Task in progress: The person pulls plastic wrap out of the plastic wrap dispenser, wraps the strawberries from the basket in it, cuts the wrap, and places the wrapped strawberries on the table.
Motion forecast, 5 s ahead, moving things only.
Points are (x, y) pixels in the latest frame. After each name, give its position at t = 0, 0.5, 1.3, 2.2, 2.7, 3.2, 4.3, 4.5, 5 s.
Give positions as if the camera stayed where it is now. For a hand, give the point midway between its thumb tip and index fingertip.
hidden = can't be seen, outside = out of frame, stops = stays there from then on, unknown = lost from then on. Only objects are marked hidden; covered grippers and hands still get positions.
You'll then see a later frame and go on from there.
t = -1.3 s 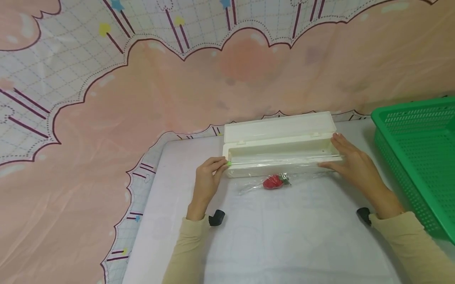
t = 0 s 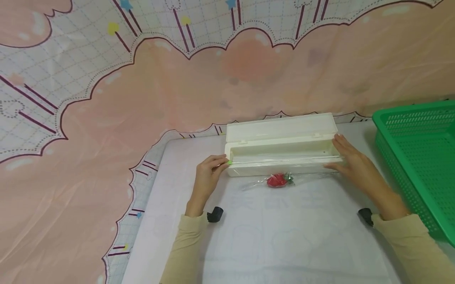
red strawberry: (279, 181) (279, 181) (279, 181) (291, 183) (289, 191) (281, 205) (273, 215) (271, 220) (270, 223)
clear plastic wrap sheet: (288, 177) (288, 177) (288, 177) (298, 178) (297, 184) (290, 197) (285, 208) (284, 212) (282, 217)
left hand: (224, 163) (224, 162) (221, 172) (250, 185) (245, 191) (235, 204) (228, 214) stops
right hand: (325, 153) (328, 153) (331, 153) (339, 163) (336, 173) (325, 181) (326, 185) (324, 181) (306, 189)

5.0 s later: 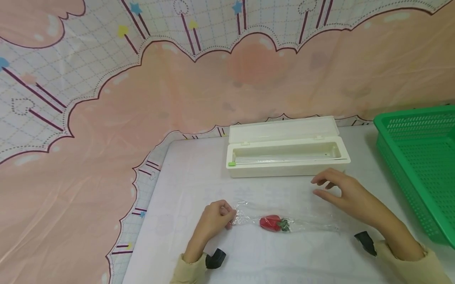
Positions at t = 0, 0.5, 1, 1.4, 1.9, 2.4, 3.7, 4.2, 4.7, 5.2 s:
red strawberry: (272, 223) (272, 223) (271, 222) (271, 221) (270, 220) (270, 218) (269, 213) (270, 213) (274, 210) (274, 207)
clear plastic wrap sheet: (284, 218) (282, 216) (281, 214) (281, 212) (278, 210) (278, 206) (279, 205) (277, 209) stops
left hand: (229, 213) (230, 207) (236, 195) (237, 193) (235, 190) (232, 188) (264, 216) (266, 214) (267, 209) (266, 209)
right hand: (308, 190) (285, 233) (274, 233) (270, 229) (268, 227) (267, 222) (266, 214) (269, 214) (270, 215) (270, 210)

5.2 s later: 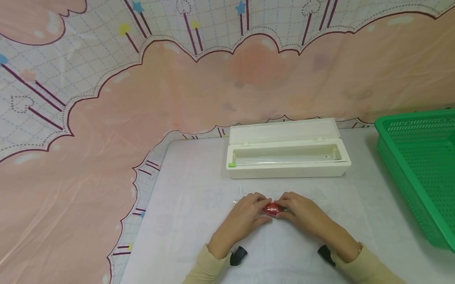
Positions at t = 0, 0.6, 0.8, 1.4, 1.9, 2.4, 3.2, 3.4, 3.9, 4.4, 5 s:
red strawberry: (274, 208) (274, 208) (273, 207) (272, 205) (273, 206) (272, 205) (271, 203) (270, 204) (270, 200) (271, 196) (269, 194)
clear plastic wrap sheet: (275, 207) (276, 207) (276, 206) (274, 205) (274, 205) (274, 204) (273, 203) (272, 203) (273, 198) (274, 195) (271, 193)
left hand: (267, 210) (266, 208) (267, 208) (267, 206) (268, 207) (268, 206) (268, 203) (268, 204) (269, 201) (268, 196) (264, 190)
right hand: (271, 211) (270, 212) (271, 211) (270, 206) (272, 208) (272, 207) (270, 204) (270, 203) (275, 195) (278, 190) (277, 190)

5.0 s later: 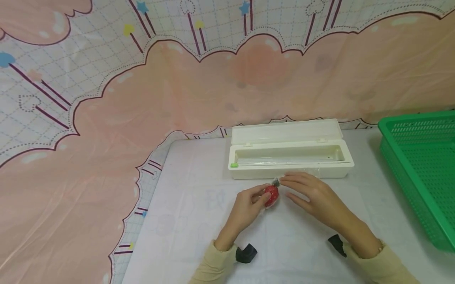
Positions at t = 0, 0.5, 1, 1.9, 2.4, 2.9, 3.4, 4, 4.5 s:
red strawberry: (272, 194) (274, 196) (276, 197) (277, 190) (277, 188) (277, 186) (273, 183) stops
left hand: (266, 190) (269, 192) (269, 195) (269, 189) (269, 186) (269, 184) (265, 183) stops
right hand: (279, 191) (278, 185) (278, 183) (277, 185) (275, 189) (273, 190) (275, 186) (269, 189) (268, 189)

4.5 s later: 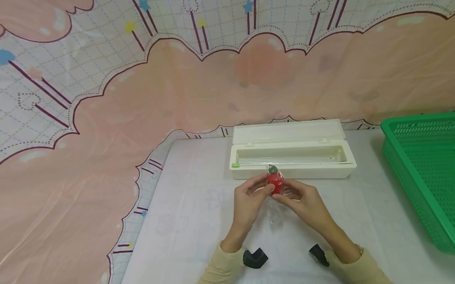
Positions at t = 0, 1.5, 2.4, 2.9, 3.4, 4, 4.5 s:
red strawberry: (275, 181) (271, 187) (274, 195) (271, 191) (276, 193) (280, 196) (282, 195)
clear plastic wrap sheet: (275, 185) (273, 187) (277, 193) (273, 188) (277, 190) (280, 194) (282, 194)
left hand: (267, 179) (266, 182) (271, 195) (270, 185) (273, 187) (276, 192) (277, 193)
right hand: (269, 190) (273, 187) (280, 183) (282, 181) (280, 182) (278, 184) (281, 186)

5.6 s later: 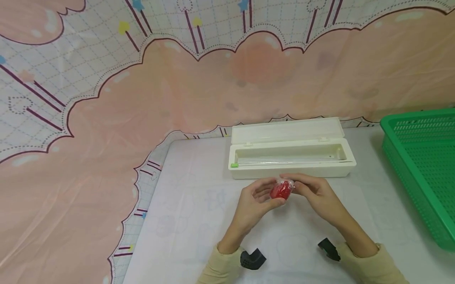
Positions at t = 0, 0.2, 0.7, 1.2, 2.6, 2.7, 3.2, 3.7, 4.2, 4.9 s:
red strawberry: (282, 191) (281, 190) (279, 193) (280, 193) (279, 187) (279, 188) (279, 188) (278, 181) stops
clear plastic wrap sheet: (283, 189) (283, 189) (279, 192) (281, 192) (279, 187) (279, 188) (279, 188) (278, 181) stops
left hand: (276, 189) (276, 190) (276, 192) (275, 192) (273, 190) (273, 190) (272, 188) (269, 182) stops
right hand: (281, 181) (279, 183) (275, 185) (278, 186) (284, 186) (284, 188) (280, 189) (277, 184) stops

